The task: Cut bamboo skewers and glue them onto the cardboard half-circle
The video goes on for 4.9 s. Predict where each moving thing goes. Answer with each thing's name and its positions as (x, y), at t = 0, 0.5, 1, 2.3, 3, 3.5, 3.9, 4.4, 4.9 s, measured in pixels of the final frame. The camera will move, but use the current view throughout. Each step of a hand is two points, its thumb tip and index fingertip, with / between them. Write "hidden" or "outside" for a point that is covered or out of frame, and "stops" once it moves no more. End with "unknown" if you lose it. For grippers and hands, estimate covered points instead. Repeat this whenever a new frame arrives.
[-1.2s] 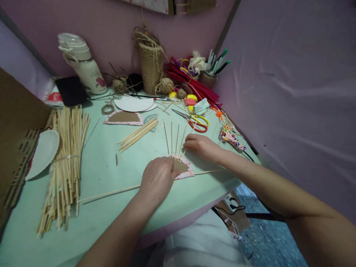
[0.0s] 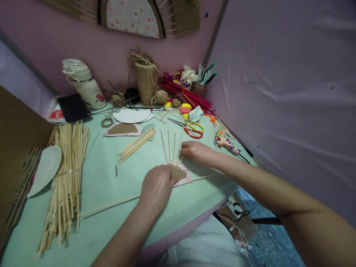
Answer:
left hand: (173, 177)/(170, 181) (173, 176)/(170, 182) (178, 179)/(173, 184) (175, 178)/(178, 177) (177, 174)/(180, 171) (179, 174)/(181, 172) stops
right hand: (184, 155)/(184, 158) (185, 154)/(181, 157) (186, 151)/(189, 145) (180, 155)/(185, 151) (180, 155)/(186, 151) (180, 155)/(185, 150) (179, 156)/(187, 146) stops

